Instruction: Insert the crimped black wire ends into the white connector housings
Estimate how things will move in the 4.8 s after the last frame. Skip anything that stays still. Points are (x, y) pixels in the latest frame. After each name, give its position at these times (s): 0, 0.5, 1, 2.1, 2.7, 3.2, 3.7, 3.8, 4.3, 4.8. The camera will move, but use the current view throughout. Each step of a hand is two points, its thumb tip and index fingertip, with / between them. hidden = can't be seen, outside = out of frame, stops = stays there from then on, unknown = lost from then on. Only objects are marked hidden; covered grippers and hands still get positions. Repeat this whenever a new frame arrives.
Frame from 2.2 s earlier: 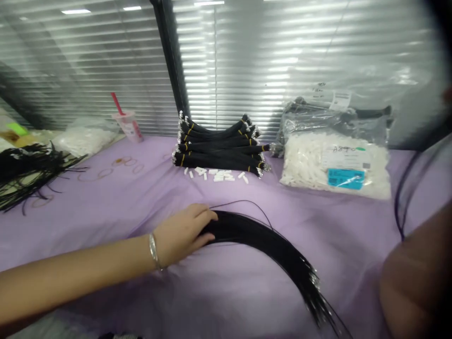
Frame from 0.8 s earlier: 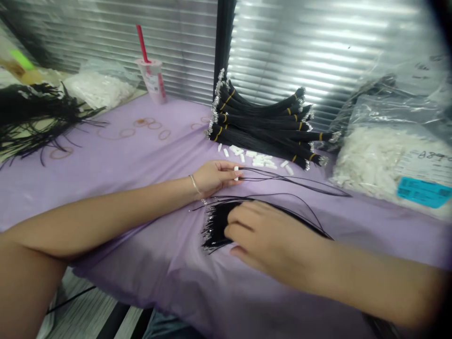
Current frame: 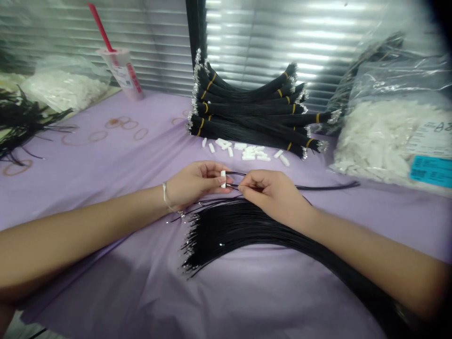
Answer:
right hand: (245, 191)/(242, 196) (238, 193)/(241, 201) (227, 229)/(223, 222) (221, 229)/(222, 234) (204, 250)/(209, 249) (221, 228)/(214, 231) (244, 190)/(245, 196) (244, 189)/(245, 195) (239, 191)/(240, 198) (242, 242)/(244, 255)

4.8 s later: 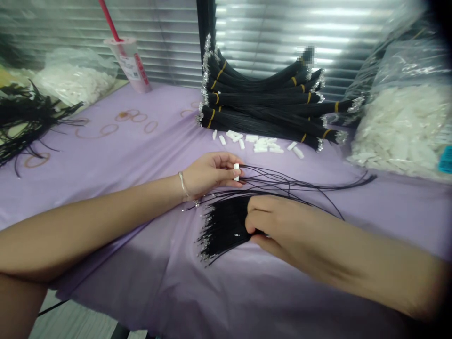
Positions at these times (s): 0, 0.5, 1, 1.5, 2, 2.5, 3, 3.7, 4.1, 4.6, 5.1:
white connector with black wires attached: (246, 173) (243, 173) (244, 174) (243, 175) (244, 165) (241, 162) (244, 169) (244, 173) stops
left hand: (241, 174)/(244, 166) (244, 176)/(249, 169) (245, 178)/(249, 169) (244, 178)/(248, 171) (240, 168)/(243, 160) (237, 163)/(239, 156) (244, 173)/(246, 163) (248, 176)/(249, 169) (250, 177)/(250, 170) (250, 177)/(251, 170) (251, 179)/(251, 173)
right hand: (257, 233)/(260, 245) (260, 184)/(263, 191) (254, 183)/(258, 189) (253, 182)/(254, 188) (249, 192)/(248, 195) (231, 202)/(233, 207) (257, 174)/(259, 182) (261, 173)/(263, 183) stops

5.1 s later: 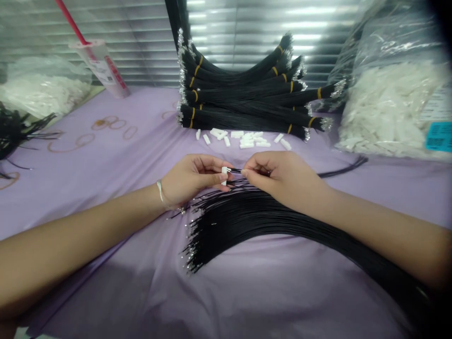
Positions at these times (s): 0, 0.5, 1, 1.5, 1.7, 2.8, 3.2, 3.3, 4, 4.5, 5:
white connector with black wires attached: (229, 175) (230, 181) (231, 181) (237, 166) (236, 151) hidden hidden hidden hidden hidden hidden
left hand: (235, 179)/(235, 173) (235, 185)/(237, 175) (238, 185)/(237, 177) (226, 160)/(226, 158) (221, 140)/(223, 139) unknown
right hand: (245, 173)/(247, 183) (243, 177)/(245, 187) (241, 177)/(242, 185) (253, 185)/(250, 168) (278, 189)/(280, 180) (367, 333)/(349, 297) (389, 291)/(362, 270) (402, 279)/(372, 259) (362, 213)/(342, 206) (224, 198)/(224, 204) (219, 217)/(216, 219)

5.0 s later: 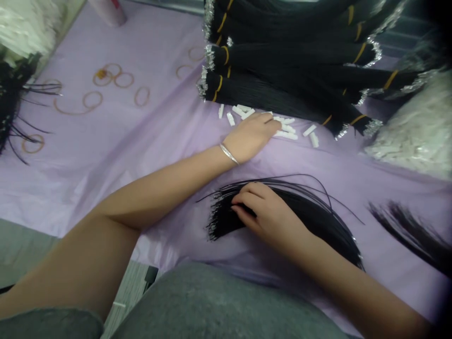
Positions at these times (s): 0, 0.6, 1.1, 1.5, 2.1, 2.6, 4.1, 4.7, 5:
white connector housing: hidden hidden hidden hidden (244, 167) (242, 176) (242, 180) (241, 177) (240, 176)
crimped black wire: hidden hidden hidden (221, 231) (263, 184) (251, 185) (247, 188) hidden hidden
left hand: (272, 133)/(278, 131) (274, 129)/(283, 128) (274, 129)/(282, 127) (273, 130)/(282, 128) (249, 162)/(252, 161) (244, 175)/(249, 169) (247, 183)/(246, 176) (247, 179)/(246, 173) (243, 176)/(244, 169)
right hand: (236, 207)/(233, 206) (225, 224)/(222, 225) (228, 227)/(225, 227) (226, 230)/(221, 232) (268, 188)/(266, 194) (256, 188)/(257, 193) (250, 190)/(251, 195) (255, 190)/(253, 184) (236, 225)/(231, 227)

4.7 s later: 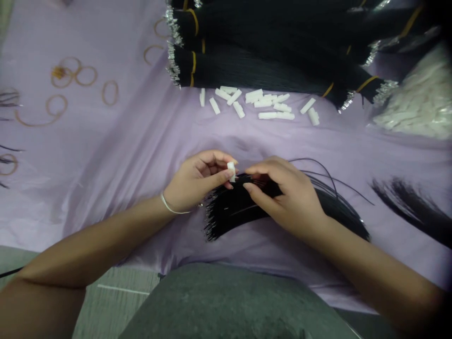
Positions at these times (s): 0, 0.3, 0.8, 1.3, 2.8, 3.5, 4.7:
white connector housing: (232, 172) (230, 171) (231, 171) (230, 172) (229, 176) (232, 178) (235, 185)
crimped black wire: hidden hidden hidden hidden (218, 230) (247, 177) (243, 180)
left hand: (238, 175)/(236, 168) (234, 171)/(234, 163) (234, 171)/(234, 163) (235, 172)/(234, 165) (235, 175)/(235, 169) (237, 180)/(241, 177) (239, 187)/(242, 179)
right hand: (249, 184)/(246, 178) (232, 224)/(227, 225) (227, 228)/(225, 228) (222, 232)/(225, 229) (227, 229)/(222, 230) (251, 179)/(252, 186) (247, 181)/(247, 189)

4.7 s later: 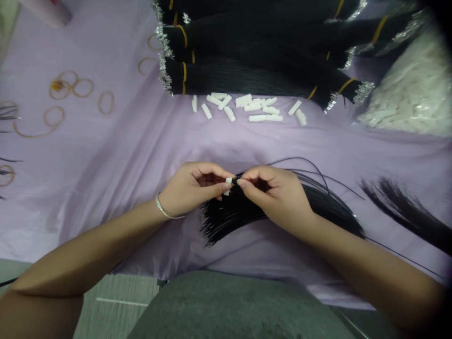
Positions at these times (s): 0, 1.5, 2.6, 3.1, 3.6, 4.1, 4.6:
white connector housing: (228, 186) (224, 177) (226, 179) (227, 183) (233, 184) hidden hidden
left hand: (233, 188)/(235, 180) (230, 177)/(234, 170) (231, 180)/(233, 174) (233, 184)/(236, 178) (230, 201)/(246, 171) (231, 196)/(236, 192) (204, 213)/(233, 218)
right hand: (240, 182)/(240, 189) (250, 186)/(250, 191) (247, 183)/(248, 187) (242, 182)/(243, 186) (252, 182)/(248, 179) (253, 180)/(250, 183) (251, 178)/(251, 180)

